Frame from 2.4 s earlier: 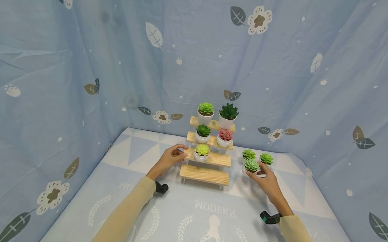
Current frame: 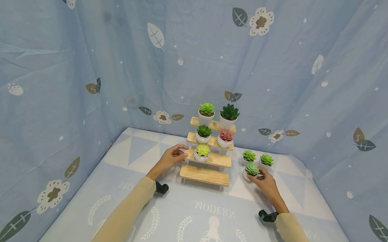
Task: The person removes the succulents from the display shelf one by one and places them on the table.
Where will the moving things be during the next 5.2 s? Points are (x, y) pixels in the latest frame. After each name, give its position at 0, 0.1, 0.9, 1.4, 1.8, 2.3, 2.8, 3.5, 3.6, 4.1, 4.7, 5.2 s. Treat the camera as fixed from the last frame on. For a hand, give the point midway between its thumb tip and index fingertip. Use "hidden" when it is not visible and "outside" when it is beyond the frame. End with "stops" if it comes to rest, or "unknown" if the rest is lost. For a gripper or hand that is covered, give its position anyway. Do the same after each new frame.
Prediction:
right hand: (250, 171) (251, 172) (253, 167) (253, 161) (246, 158) (232, 157) (220, 156) (210, 154) (209, 154) (204, 153) stops

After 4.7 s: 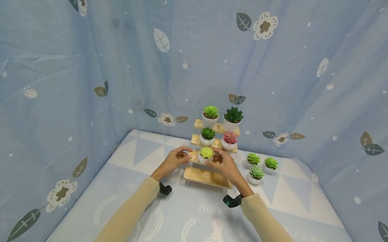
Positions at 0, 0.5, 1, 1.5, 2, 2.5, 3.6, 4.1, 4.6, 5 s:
yellow-green succulent in white pot: (206, 155) (206, 155) (206, 155) (207, 155) (210, 154) (215, 156) (227, 161) (233, 162) (239, 163) (244, 165)
right hand: (207, 155) (206, 154) (206, 154) (206, 154) (208, 153) (214, 155) (226, 160) (231, 161) (237, 161) (242, 162)

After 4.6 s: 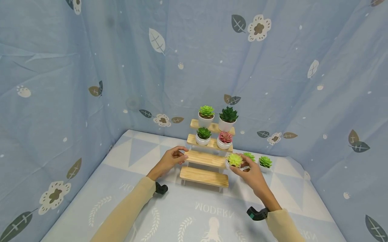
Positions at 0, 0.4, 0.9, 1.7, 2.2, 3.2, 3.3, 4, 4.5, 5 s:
yellow-green succulent in white pot: (235, 162) (239, 164) (244, 165) (254, 170) (261, 172) (271, 177) (271, 178) (269, 179) stops
right hand: (232, 160) (237, 161) (243, 162) (253, 167) (260, 170) (270, 175) (270, 176) (268, 178) stops

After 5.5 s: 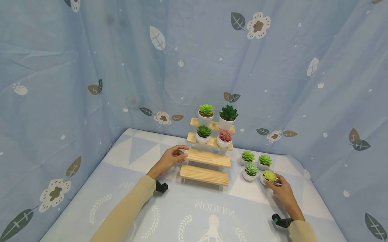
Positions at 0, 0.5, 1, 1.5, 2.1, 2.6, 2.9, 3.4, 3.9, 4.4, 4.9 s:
right hand: (269, 177) (273, 172) (272, 164) (263, 157) (252, 152) (241, 148) (235, 146) (230, 142) (225, 139) stops

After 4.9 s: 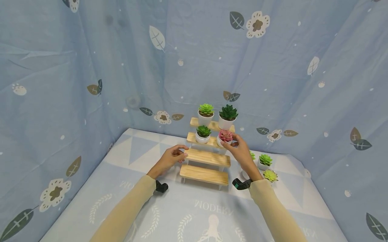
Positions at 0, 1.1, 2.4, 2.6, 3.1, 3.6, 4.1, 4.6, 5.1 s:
pink succulent in white pot: (225, 138) (229, 140) (237, 149) (238, 152) (243, 157) (247, 164) (253, 174) (255, 182) (254, 186)
right hand: (223, 137) (226, 140) (235, 149) (236, 150) (240, 156) (245, 163) (250, 173) (252, 179) (252, 185)

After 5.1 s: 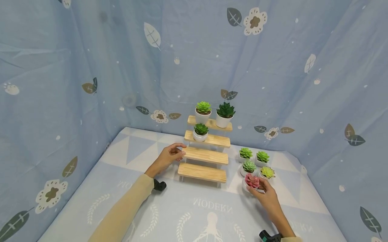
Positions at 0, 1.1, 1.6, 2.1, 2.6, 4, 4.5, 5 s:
right hand: (249, 182) (250, 185) (252, 175) (244, 157) (233, 147) (206, 134) (203, 132) (200, 132)

